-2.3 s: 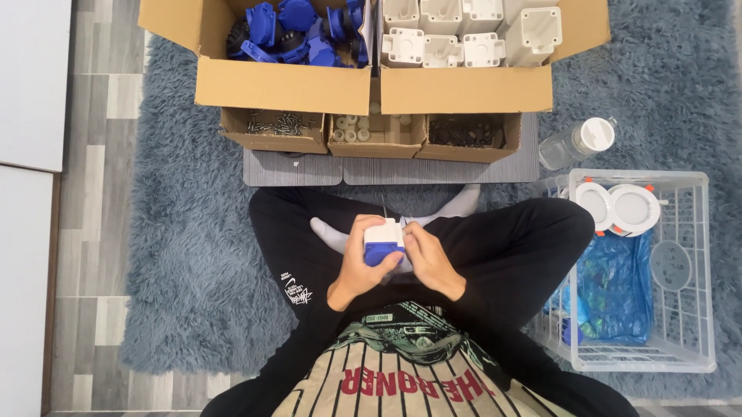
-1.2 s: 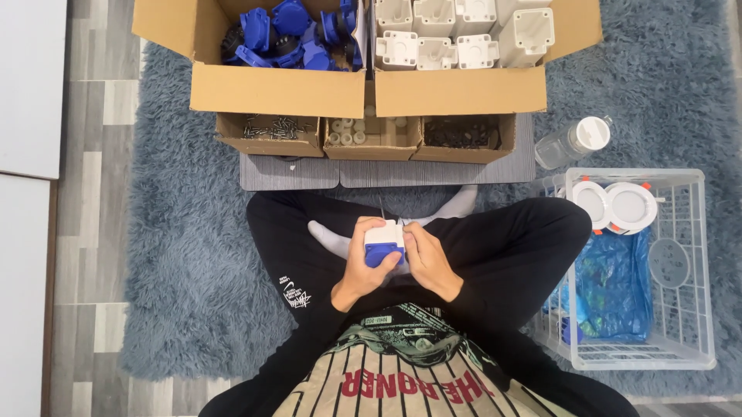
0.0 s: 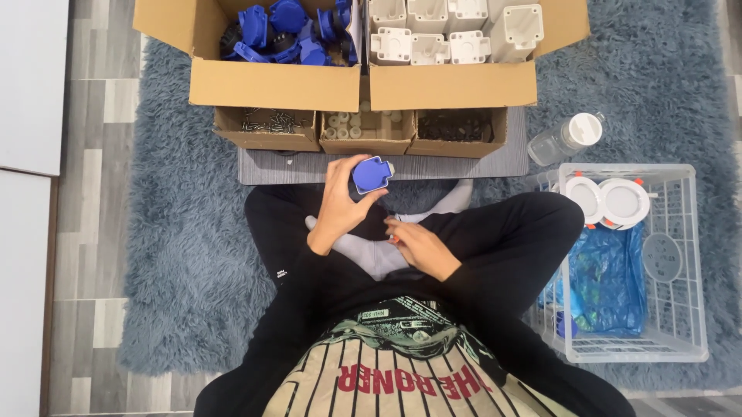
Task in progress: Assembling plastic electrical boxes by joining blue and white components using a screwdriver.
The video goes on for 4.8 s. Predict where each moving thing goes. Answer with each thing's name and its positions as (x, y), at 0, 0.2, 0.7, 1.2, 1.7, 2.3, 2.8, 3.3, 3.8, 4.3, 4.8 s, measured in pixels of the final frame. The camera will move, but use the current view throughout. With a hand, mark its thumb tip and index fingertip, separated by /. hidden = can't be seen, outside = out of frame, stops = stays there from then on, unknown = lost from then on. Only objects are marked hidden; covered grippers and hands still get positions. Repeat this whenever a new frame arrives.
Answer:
blue and white electrical socket box: (371, 175) (368, 173) (365, 170) (360, 166) (354, 168) stops
orange-handled screwdriver: (393, 233) (398, 231) (423, 220) (478, 182) (376, 137) (314, 134) (310, 134) (362, 133) (383, 135) (395, 143) (418, 154)
small metal screw: hidden hidden hidden hidden hidden hidden hidden (268, 135) (287, 137) (292, 150) (328, 172)
left hand: (389, 192)/(369, 156) (386, 190)/(365, 154) (382, 186)/(358, 153) (380, 184)/(354, 155) (369, 221)/(352, 199) (371, 231)/(364, 216) (359, 219)/(351, 205) (273, 141)/(257, 118) (294, 140)/(291, 130) (297, 153)/(294, 144) (332, 173)/(333, 173)
right hand: (393, 242)/(393, 239) (398, 240)/(400, 231) (431, 231)/(442, 221) (518, 196)/(544, 186) (395, 147)/(417, 135) (330, 144)/(342, 131) (320, 142)/(330, 127) (399, 135)/(420, 123) (424, 135)/(444, 126) (441, 143)/(462, 130) (449, 154)/(474, 124)

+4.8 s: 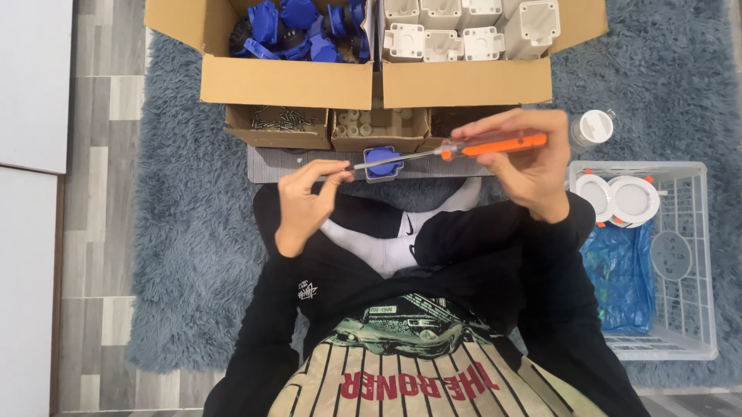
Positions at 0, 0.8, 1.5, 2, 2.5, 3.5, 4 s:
orange-handled screwdriver: (449, 149) (459, 101) (440, 102) (417, 101) (421, 101) (415, 103) (407, 114)
small metal screw: (348, 168) (401, 139) (393, 144) (389, 146) hidden hidden hidden
left hand: (349, 168)/(351, 168) (400, 172)/(384, 148) (399, 171)/(381, 152) stops
right hand: (477, 150)/(505, 118) (475, 90)/(518, 39) (456, 89)/(489, 47) (432, 100)/(434, 39) (394, 100)/(424, 39) (390, 104)/(411, 48) (413, 120)/(398, 64)

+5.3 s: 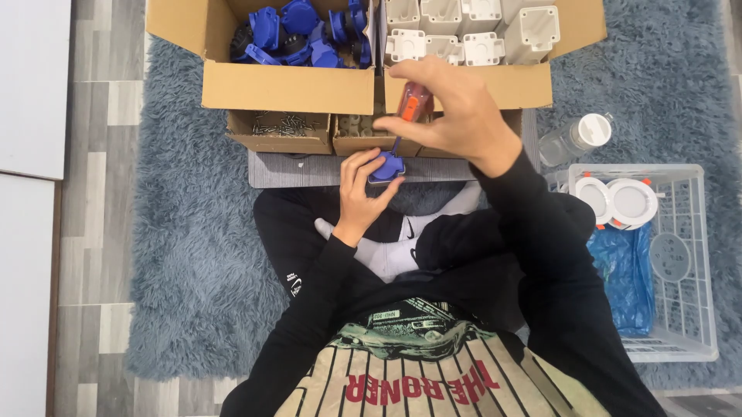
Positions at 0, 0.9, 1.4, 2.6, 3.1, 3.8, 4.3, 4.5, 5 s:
orange-handled screwdriver: (407, 118) (406, 120) (407, 122) (403, 114) (405, 124) (401, 124) (412, 115) (396, 113) (325, 119)
right hand: (383, 118)/(395, 70) (392, 122)/(395, 75) (423, 129)/(387, 69) (379, 112)/(397, 66) (412, 131)/(386, 70) (413, 131)/(376, 67) (404, 115)/(410, 59) (410, 103)/(439, 47) (333, 126)/(339, 99)

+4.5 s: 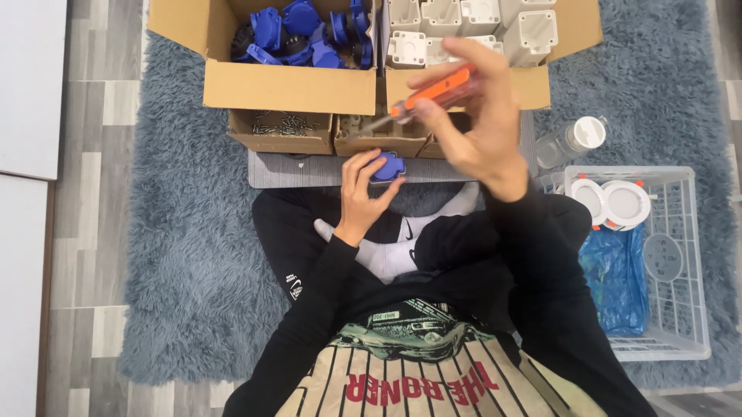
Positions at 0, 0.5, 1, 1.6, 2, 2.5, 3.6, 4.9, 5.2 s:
orange-handled screwdriver: (402, 111) (330, 117) (360, 104) (407, 108) (413, 112) (436, 159) (473, 176) (421, 153) (421, 160)
small metal screw: hidden hidden (300, 114) (297, 123) (303, 125) (317, 162) (370, 191) hidden hidden
left hand: (402, 178)/(384, 158) (405, 180)/(385, 164) (373, 176)/(352, 159) (298, 127)/(289, 105) (307, 130)/(305, 114) (313, 165)/(313, 155) (364, 193)/(364, 184) (398, 180)/(382, 162) (398, 180)/(382, 161)
right hand: (416, 102)/(447, 46) (337, 125)/(344, 98) (377, 105)/(395, 78) (454, 105)/(475, 84) (461, 107)/(481, 87) (485, 159)/(504, 141) (511, 177)/(548, 141) (414, 153)/(435, 102) (412, 162)/(427, 105)

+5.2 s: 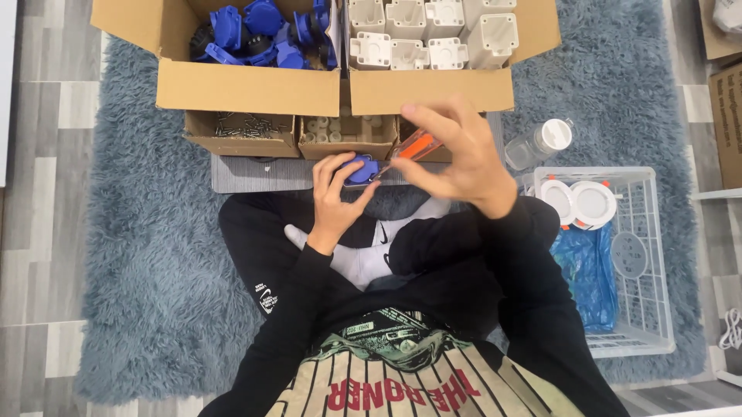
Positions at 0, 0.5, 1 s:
right hand: (391, 159)/(403, 102) (402, 161)/(405, 119) (421, 157)/(404, 103)

